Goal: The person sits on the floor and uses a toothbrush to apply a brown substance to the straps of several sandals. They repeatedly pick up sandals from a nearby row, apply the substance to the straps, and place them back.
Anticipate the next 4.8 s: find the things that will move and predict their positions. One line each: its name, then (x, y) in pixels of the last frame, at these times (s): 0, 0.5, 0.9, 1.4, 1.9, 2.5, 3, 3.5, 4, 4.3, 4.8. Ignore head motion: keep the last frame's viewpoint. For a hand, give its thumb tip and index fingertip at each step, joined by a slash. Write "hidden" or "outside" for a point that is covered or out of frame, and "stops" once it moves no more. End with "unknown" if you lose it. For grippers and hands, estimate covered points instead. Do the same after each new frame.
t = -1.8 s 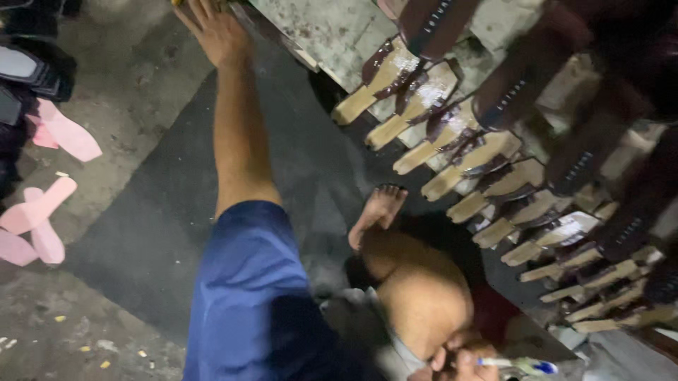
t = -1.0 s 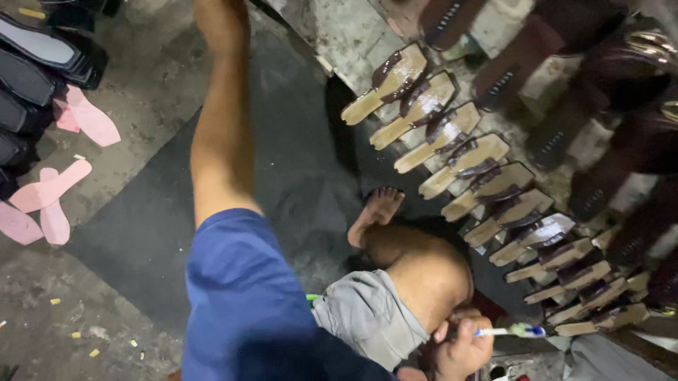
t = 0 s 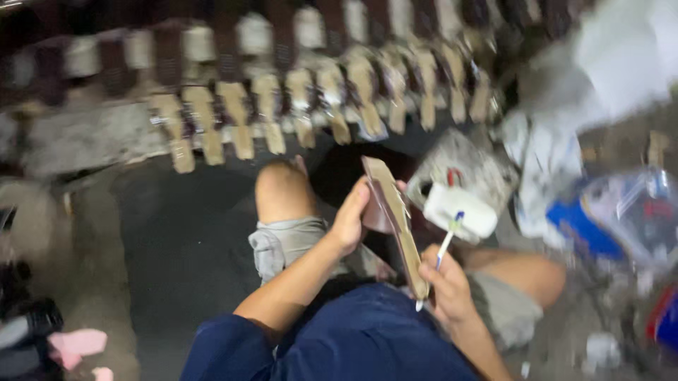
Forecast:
white toothbrush with blue bristles: (444, 248) (496, 209) (518, 242) (463, 246) (467, 248) (473, 254) (478, 261) (481, 258) (490, 258) (507, 267) (466, 235)
brown sandal with tan underside: (395, 224) (414, 228) (413, 220) (448, 218) (452, 226) (463, 240) (463, 243) (465, 258) (472, 270) (471, 276) (439, 257)
left hand: (357, 187)/(384, 180) (414, 235)/(398, 198) (417, 238)/(395, 195) (444, 263)/(445, 229) (449, 267)/(448, 234) (452, 276)/(459, 231) (458, 282)/(458, 219) (459, 293)/(460, 223) (462, 287)/(465, 224) (455, 275)/(458, 223) (427, 241)/(424, 198)
right hand: (423, 265)/(430, 264) (486, 237)/(498, 213) (524, 247)/(520, 239) (469, 256)/(469, 246) (473, 258)/(476, 251) (479, 257)/(484, 251) (483, 265)/(488, 259) (489, 258)/(492, 252) (499, 255)/(500, 248) (521, 259)/(517, 252) (476, 241)/(480, 234)

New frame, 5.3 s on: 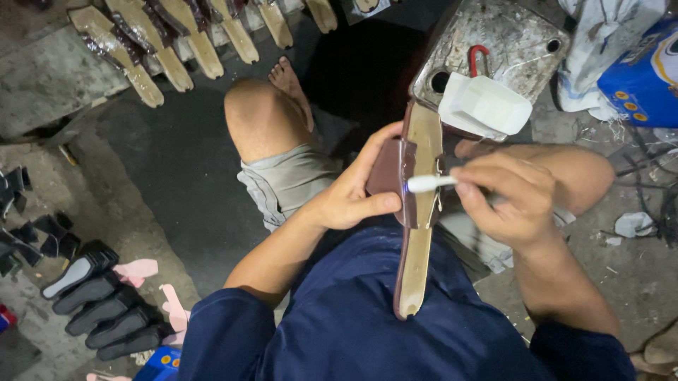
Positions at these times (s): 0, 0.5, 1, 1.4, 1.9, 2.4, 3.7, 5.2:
white toothbrush with blue bristles: (447, 181) (446, 158) (447, 201) (453, 199) (460, 215) (518, 193) (429, 189) (445, 204)
brown sandal with tan underside: (417, 203) (418, 205) (406, 186) (402, 176) (395, 163) (434, 154) (407, 165) (415, 172)
left hand: (399, 205)/(402, 126) (401, 198)/(404, 124) (389, 175)/(375, 111) (391, 170)/(360, 109) (376, 152)/(348, 96) (405, 175)/(405, 122) (406, 179)/(396, 176) (410, 194)/(408, 148)
right hand: (461, 176)/(461, 167) (458, 160)/(462, 152) (456, 197)/(461, 192) (464, 199)/(467, 193) (463, 215)/(471, 206) (475, 178)/(495, 175) (436, 196)/(434, 184) (453, 206)/(455, 196)

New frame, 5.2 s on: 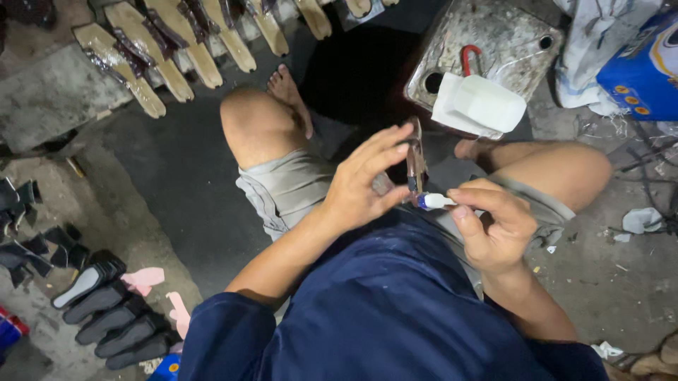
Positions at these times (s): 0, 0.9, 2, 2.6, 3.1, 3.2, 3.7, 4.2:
white toothbrush with blue bristles: (447, 201) (462, 182) (462, 139) (453, 175) (417, 200) (433, 191) (503, 107) (443, 182)
brown sandal with tan underside: (415, 169) (427, 179) (420, 158) (421, 167) (388, 134) (384, 137) (378, 143) (413, 151)
left hand: (411, 192)/(407, 145) (423, 220)/(424, 147) (389, 174)/(417, 129) (387, 178)/(417, 137) (355, 121)/(389, 97) (346, 117)/(390, 109) (344, 128)/(383, 127) (387, 168)/(404, 137)
right hand: (455, 203)/(456, 193) (466, 187)/(472, 175) (468, 144)/(472, 135) (468, 167)/(469, 160) (441, 196)/(438, 189) (456, 181)/(456, 174) (509, 114)/(507, 108) (450, 187)/(450, 176)

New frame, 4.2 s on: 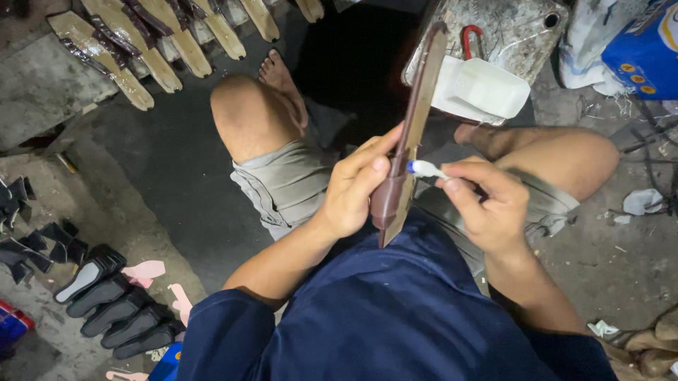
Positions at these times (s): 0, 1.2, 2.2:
white toothbrush with blue bristles: (442, 175) (443, 178) (434, 191)
left hand: (384, 162)/(401, 128) (384, 171)/(402, 136) (371, 151)/(394, 122)
right hand: (449, 180)/(449, 168) (454, 173)/(455, 167) (447, 190)/(450, 185)

